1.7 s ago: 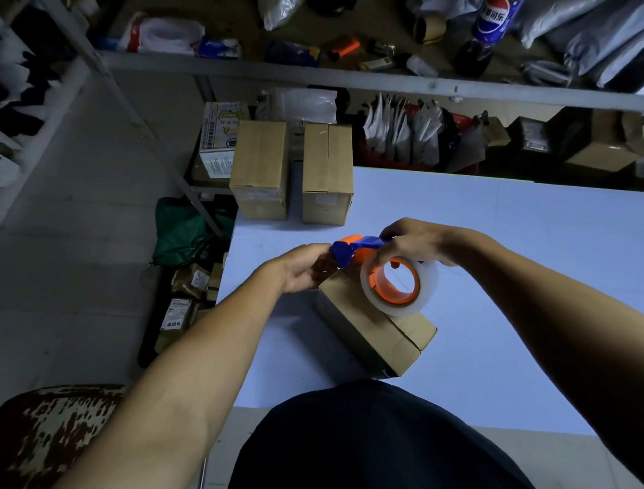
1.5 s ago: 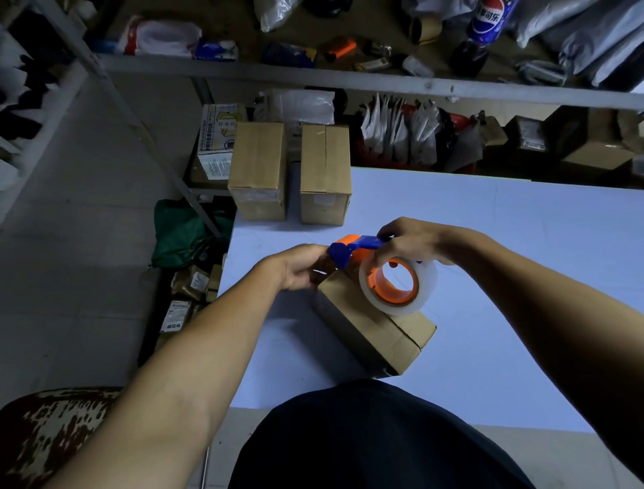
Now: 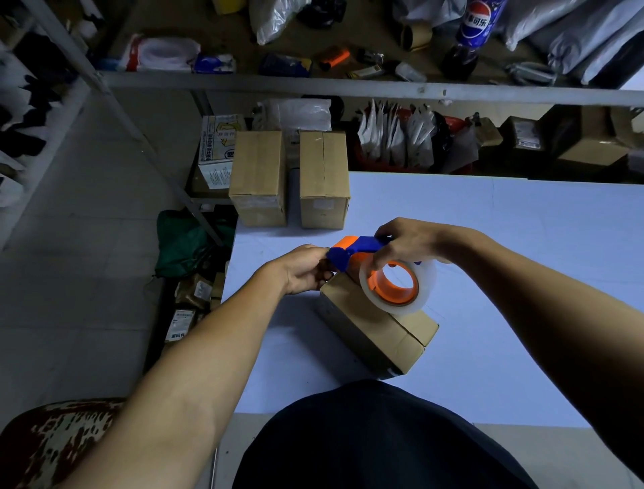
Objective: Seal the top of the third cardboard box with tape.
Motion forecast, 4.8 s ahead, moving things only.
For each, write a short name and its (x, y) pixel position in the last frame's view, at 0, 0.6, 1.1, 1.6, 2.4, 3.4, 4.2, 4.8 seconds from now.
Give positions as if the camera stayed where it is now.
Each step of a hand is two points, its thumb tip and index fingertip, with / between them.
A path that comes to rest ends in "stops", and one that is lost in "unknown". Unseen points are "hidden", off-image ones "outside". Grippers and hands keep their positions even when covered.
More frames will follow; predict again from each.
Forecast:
blue and orange tape dispenser with clear tape roll: (383, 268) (385, 267) (383, 270) (385, 269) (377, 285) (374, 300) (383, 289) (380, 298)
left hand: (340, 257)/(345, 263) (336, 258)/(342, 258) (338, 266)/(345, 262) (342, 261)/(349, 257) (335, 283)/(344, 277) (319, 286)/(329, 288) (326, 281)/(334, 279) (331, 290)/(337, 287)
right hand: (370, 262)/(370, 250) (371, 262)/(372, 249) (369, 266)/(372, 251) (368, 264)/(374, 249) (355, 283)/(366, 262) (347, 297)/(364, 278) (358, 285)/(373, 268) (359, 290)/(373, 276)

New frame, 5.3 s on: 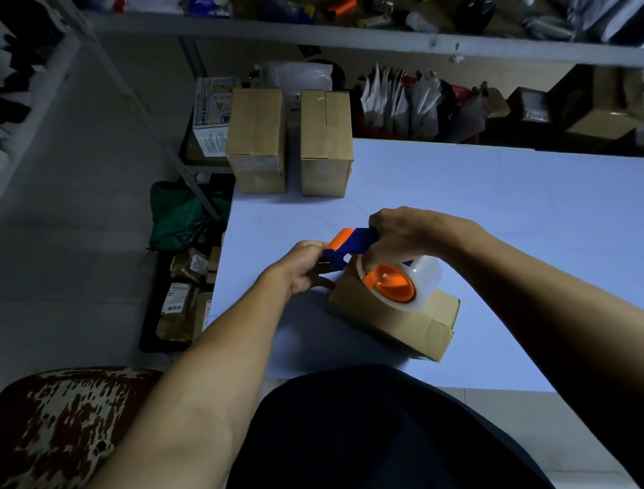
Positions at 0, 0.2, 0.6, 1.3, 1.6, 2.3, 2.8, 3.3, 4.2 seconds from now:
blue and orange tape dispenser with clear tape roll: (381, 266) (381, 268) (383, 261) (386, 273) (397, 275) (415, 282) (430, 282) stops
brown cardboard box: (393, 313) (393, 313) (397, 307) (405, 326) (409, 327) (418, 338) (430, 334) stops
left hand: (329, 258)/(344, 256) (330, 259)/(342, 260) (334, 272)/(341, 273) (334, 269)/(345, 265) (347, 269)/(357, 268) (369, 272)/(374, 274) (376, 273)/(385, 273) (388, 269)/(386, 271) (378, 279)/(383, 281)
right hand: (358, 264)/(369, 242) (359, 269)/(366, 246) (360, 262)/(366, 237) (364, 267)/(376, 252) (377, 264)/(391, 253) (394, 274)/(410, 265) (407, 276)/(424, 267) (407, 279)/(426, 271) (407, 275)/(424, 264)

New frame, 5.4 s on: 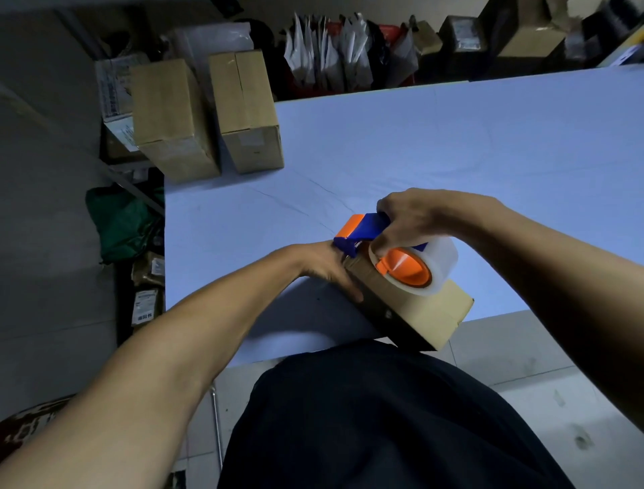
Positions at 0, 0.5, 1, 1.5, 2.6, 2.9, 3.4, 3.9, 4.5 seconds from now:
blue and orange tape dispenser with clear tape roll: (394, 251) (391, 245) (392, 244) (393, 257) (396, 268) (403, 265) (414, 266) (379, 242) (361, 245)
brown cardboard box: (406, 300) (406, 296) (407, 297) (405, 303) (367, 275) (370, 276) (373, 277) (347, 258) (338, 259)
left hand: (365, 298)/(377, 272) (365, 289)/(371, 248) (364, 248)/(362, 257) (360, 247)/(354, 263) (328, 225)/(329, 242) (344, 216)/(329, 241) (340, 216)/(336, 237) (298, 212)/(294, 240) (289, 215)/(291, 243)
right hand: (368, 250)/(380, 230) (365, 247)/(379, 230) (366, 244)/(383, 229) (368, 251)/(391, 238) (374, 264)/(395, 248) (382, 261)/(402, 248) (392, 264)/(416, 247) (371, 247)/(391, 222) (344, 249)/(351, 223)

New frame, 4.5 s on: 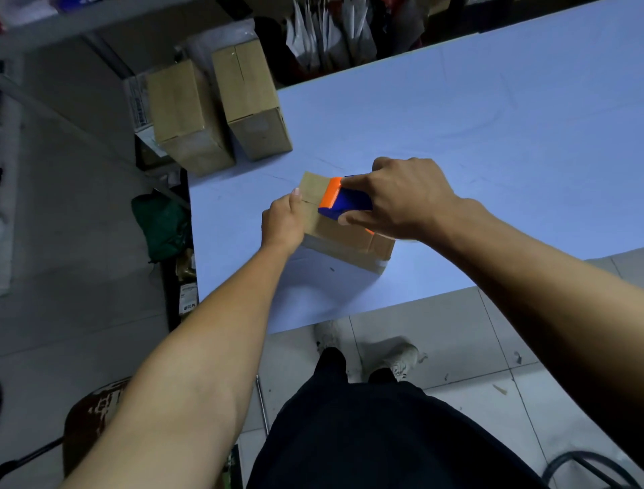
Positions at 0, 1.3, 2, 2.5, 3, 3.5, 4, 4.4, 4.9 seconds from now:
blue and orange tape dispenser with clear tape roll: (357, 205) (403, 221) (423, 229) (422, 229) (427, 233) (460, 233) (468, 242) (441, 245) (431, 244)
left hand: (292, 188)/(297, 216) (354, 201)/(353, 176) (367, 208)/(376, 187) (392, 266)/(388, 193) (391, 269)/(384, 194) (389, 268)/(382, 192) (390, 266)/(401, 199) (384, 267)/(405, 218) (379, 267)/(397, 226)
right hand: (339, 209)/(347, 185) (402, 224)/(394, 189) (422, 241)/(414, 198) (421, 239)/(419, 182) (431, 240)/(418, 182) (459, 243)/(449, 185) (468, 251)/(457, 200) (440, 249)/(430, 204) (416, 258)/(423, 205)

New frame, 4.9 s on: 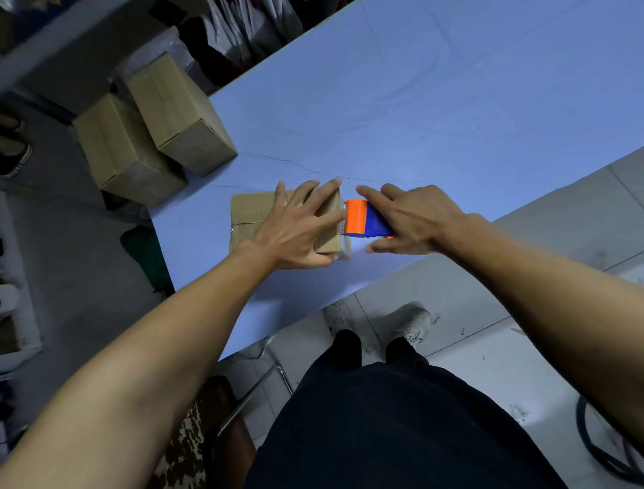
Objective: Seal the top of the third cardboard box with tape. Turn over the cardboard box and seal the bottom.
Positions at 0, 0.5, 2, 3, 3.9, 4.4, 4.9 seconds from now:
blue and orange tape dispenser with clear tape roll: (379, 220) (376, 217) (361, 214) (390, 186) (358, 152) (344, 111) (340, 106)
brown cardboard box: (288, 225) (286, 226) (277, 228) (294, 244) (316, 241) (321, 237) (321, 237)
left hand: (333, 255)/(343, 210) (334, 257)/(339, 215) (338, 253)/(331, 187) (351, 216)/(294, 167) (316, 200)/(292, 188) (293, 136)/(301, 147) (292, 122)/(303, 126)
right hand: (367, 238)/(362, 182) (360, 231)/(351, 192) (347, 228)/(360, 205) (359, 186)/(372, 153) (328, 151)/(338, 114) (312, 115)/(312, 80) (308, 115)/(302, 79)

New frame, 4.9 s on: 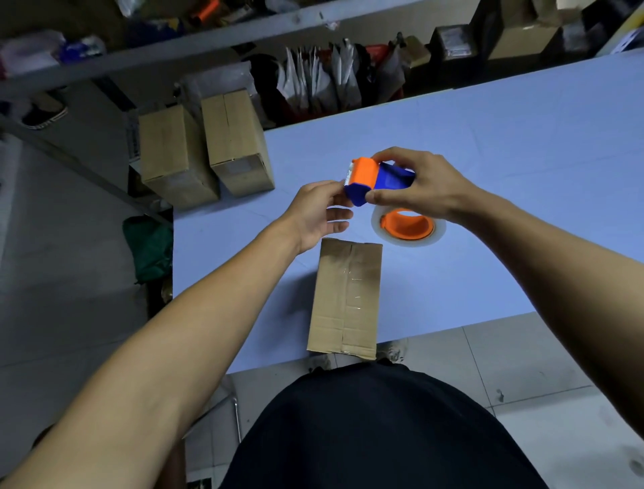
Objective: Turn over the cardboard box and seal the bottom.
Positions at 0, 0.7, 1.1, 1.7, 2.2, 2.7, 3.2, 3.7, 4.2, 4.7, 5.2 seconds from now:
blue and orange tape dispenser with clear tape roll: (394, 194) (408, 221) (400, 240) (419, 243) (421, 244) (413, 246) (413, 249) (403, 249) (386, 242) (405, 254) (397, 249)
brown cardboard box: (345, 297) (345, 297) (345, 297) (345, 297) (345, 297) (345, 297) (339, 294) (333, 294) (324, 292) (327, 295) (336, 293)
left hand: (346, 189)/(354, 194) (322, 205)/(323, 218) (315, 230)/(317, 240) (307, 226)/(309, 236) (310, 229)/(312, 239) (308, 234)/(312, 245) (314, 237)/(322, 243) (313, 230)/(311, 210) (346, 255)/(336, 216) (348, 261)/(340, 221) (370, 267)/(368, 236)
right hand: (366, 192)/(369, 162) (401, 234)/(389, 196) (392, 252)/(382, 215) (414, 253)/(406, 219) (415, 256)/(408, 222) (406, 259)/(401, 225) (406, 261)/(401, 229) (397, 261)/(394, 227) (377, 253)/(374, 217) (398, 265)/(394, 233) (386, 258)/(394, 231)

